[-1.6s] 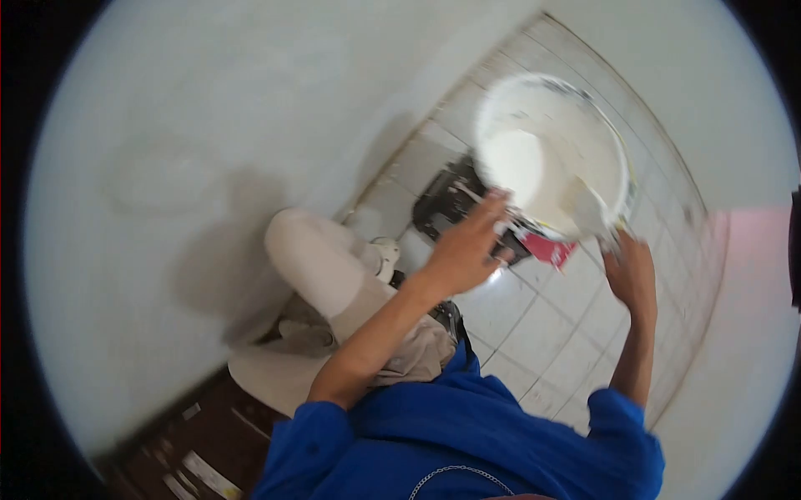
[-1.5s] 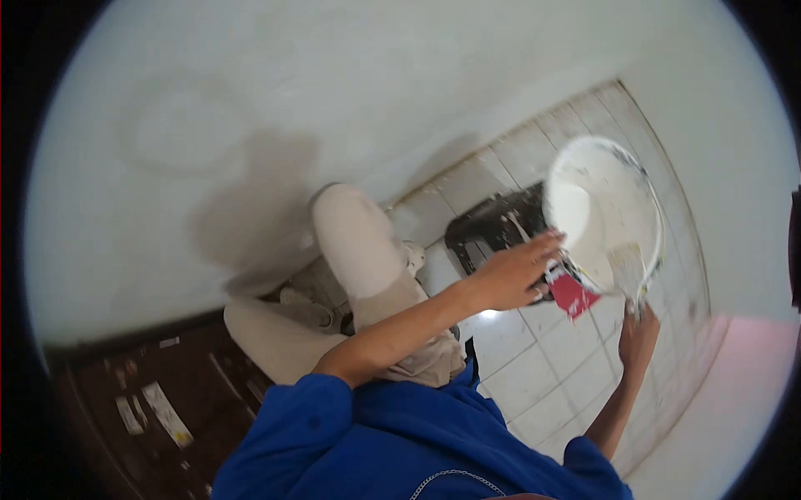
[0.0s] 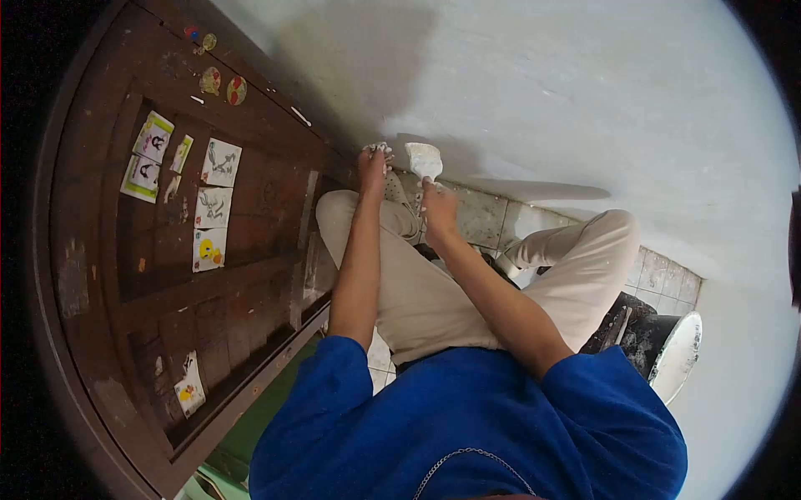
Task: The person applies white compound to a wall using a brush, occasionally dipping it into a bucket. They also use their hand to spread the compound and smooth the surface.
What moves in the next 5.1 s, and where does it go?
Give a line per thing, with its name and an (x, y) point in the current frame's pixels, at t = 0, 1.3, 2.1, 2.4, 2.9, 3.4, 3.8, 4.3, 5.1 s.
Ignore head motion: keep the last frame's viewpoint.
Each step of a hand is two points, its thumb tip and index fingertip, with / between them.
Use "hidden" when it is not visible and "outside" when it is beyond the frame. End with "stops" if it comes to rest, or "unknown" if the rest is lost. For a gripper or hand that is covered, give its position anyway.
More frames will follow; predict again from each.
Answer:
wide paint-covered brush: (425, 167) (397, 155) (383, 148) (367, 134) (370, 138) (369, 122) (367, 136) (371, 122) (399, 159)
left hand: (381, 148)/(384, 146) (366, 147)/(370, 148) (357, 148)/(362, 147) (357, 152)/(359, 153) (363, 151)/(367, 152) (363, 147)/(366, 151) (366, 150)/(371, 153) (363, 150)/(367, 150) (364, 147)/(367, 147)
right hand: (425, 175)/(419, 194) (395, 164)/(393, 180) (383, 155)/(383, 170) (370, 146)/(367, 164) (372, 144)/(373, 160) (373, 131)/(374, 152) (373, 149)/(377, 166) (374, 141)/(378, 155) (397, 167)/(397, 186)

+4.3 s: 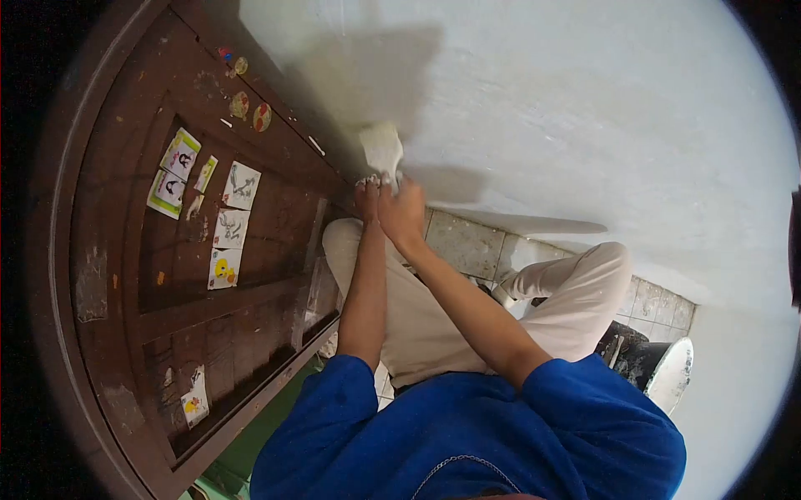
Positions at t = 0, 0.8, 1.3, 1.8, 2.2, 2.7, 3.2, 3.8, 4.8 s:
wide paint-covered brush: (384, 156) (407, 192) (435, 185) (449, 161) (506, 161) (549, 200) (705, 310) (672, 392) (659, 408)
left hand: (370, 180)/(374, 180) (372, 177)/(375, 177) (376, 176)/(377, 177) (376, 179)/(379, 178) (374, 178)/(376, 179) (388, 181)/(389, 180) (439, 182)/(440, 178) (638, 274)/(645, 267) (651, 375)/(667, 363)
right hand: (386, 175)/(388, 188) (404, 200)/(403, 218) (432, 196)/(427, 208) (445, 191)/(446, 196) (510, 194)/(491, 209) (546, 219)/(532, 232) (695, 332)/(688, 322) (671, 405)/(665, 410) (649, 429)/(652, 429)

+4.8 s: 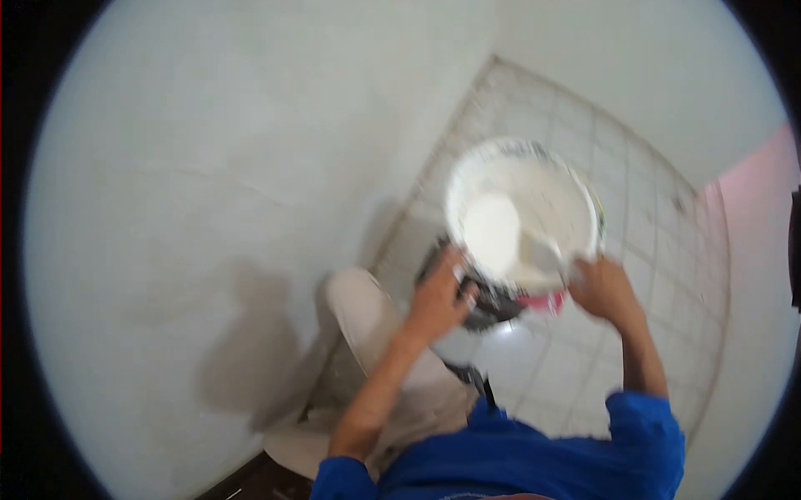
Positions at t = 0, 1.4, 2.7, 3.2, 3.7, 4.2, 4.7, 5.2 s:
wide paint-covered brush: (548, 255) (481, 188) (73, 374) (119, 378) (165, 386) (178, 360) (175, 348) (169, 365)
left hand: (473, 289)/(466, 253) (255, 396)/(246, 386) unknown
right hand: (570, 287)/(579, 269) (499, 214)/(481, 223) (99, 401)/(113, 407) (146, 402)/(157, 408) (188, 407)/(196, 411) (199, 380)/(210, 385) (193, 368)/(202, 367) (191, 386)/(199, 386)

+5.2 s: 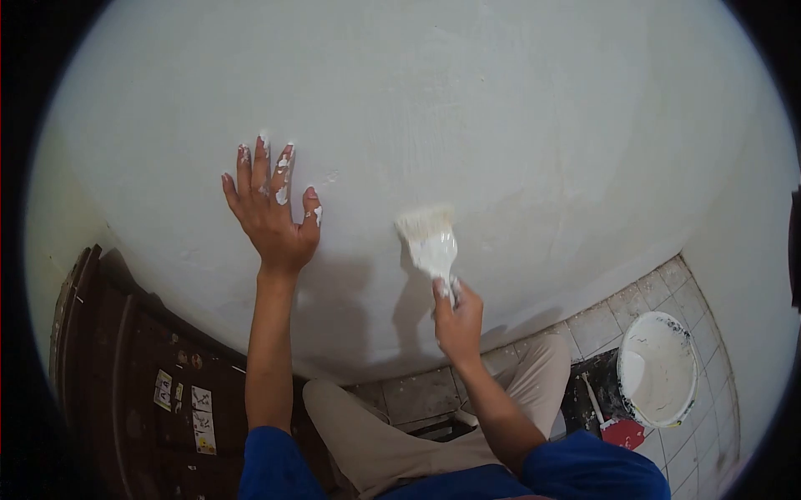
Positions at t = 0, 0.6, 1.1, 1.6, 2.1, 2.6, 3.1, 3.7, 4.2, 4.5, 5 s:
wide paint-covered brush: (433, 252) (419, 276) (419, 269) (399, 262) (439, 263) (463, 288) (486, 167) (485, 165) (420, 294) (410, 181) (422, 218)
left hand: (304, 189)/(287, 146) (312, 200)/(296, 157) (315, 206)/(303, 166) (315, 208)/(305, 168) (317, 205)/(306, 168) (319, 207)/(305, 168) (319, 207)/(304, 166) (323, 208)/(306, 167) (323, 211)/(306, 172) stops
right hand: (438, 280)/(432, 288) (430, 302)/(423, 310) (427, 296)/(420, 303) (405, 291)/(401, 301) (446, 293)/(438, 299) (469, 313)/(460, 322) (495, 202)/(479, 215) (491, 210)/(476, 215) (426, 320)/(420, 327) (414, 219)/(407, 229) (426, 257)/(420, 261)

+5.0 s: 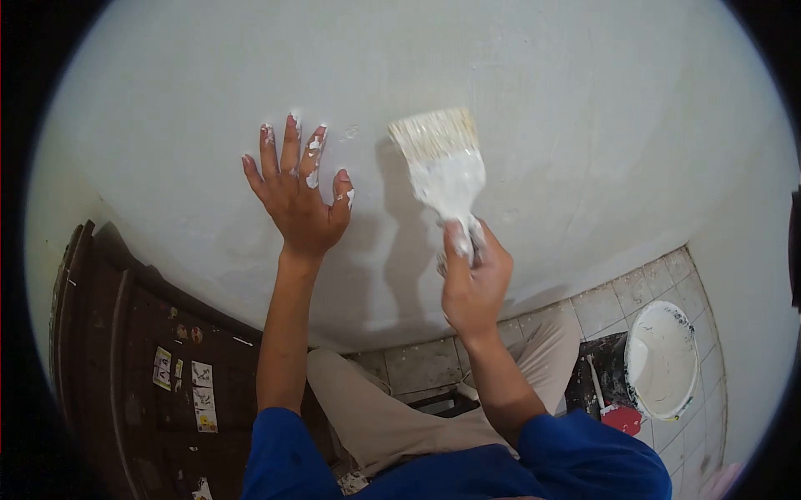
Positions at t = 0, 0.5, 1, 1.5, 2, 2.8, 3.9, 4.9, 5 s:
wide paint-covered brush: (448, 182) (473, 201) (471, 253) (480, 257) (499, 208) (655, 371) (670, 388) (388, 62) (388, 82)
left hand: (337, 172)/(324, 129) (338, 171)/(319, 128) (337, 172)/(320, 128) (342, 173)/(321, 128) (362, 181)/(339, 131) (621, 394)/(640, 373) (591, 377)/(617, 350) (265, 88)/(249, 32) (265, 89)/(251, 32)
right hand: (453, 225)/(444, 230) (475, 245)/(465, 242) (479, 282)/(468, 288) (485, 277)/(476, 286) (510, 234)/(495, 244) (663, 376)/(666, 377) (669, 400)/(667, 408) (396, 110)/(384, 125) (392, 130)/(385, 145)

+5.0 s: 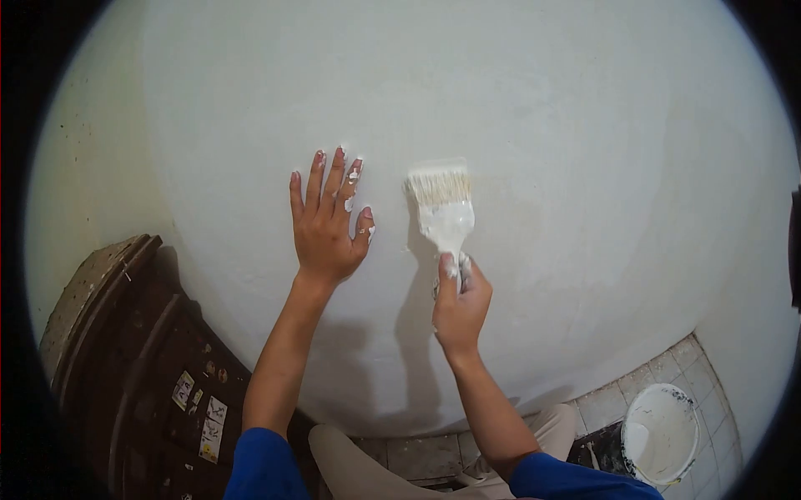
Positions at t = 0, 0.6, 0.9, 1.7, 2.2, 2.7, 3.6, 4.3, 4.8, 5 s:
wide paint-covered brush: (447, 224) (436, 239) (446, 297) (438, 254) (445, 273) (450, 296) (446, 338) (501, 301) (443, 365) (450, 313)
left hand: (359, 208)/(358, 162) (359, 212)/(358, 168) (360, 214)/(358, 170) (365, 215)/(362, 173) (370, 224)/(368, 183) unknown
right hand: (447, 259)/(439, 268) (433, 277)/(427, 282) (444, 326)/(438, 333) (437, 287)/(433, 285) (447, 306)/(441, 310) (449, 327)/(444, 327) (450, 361)/(444, 360) (501, 331)/(491, 328) (446, 381)/(441, 386) (449, 341)/(446, 340)

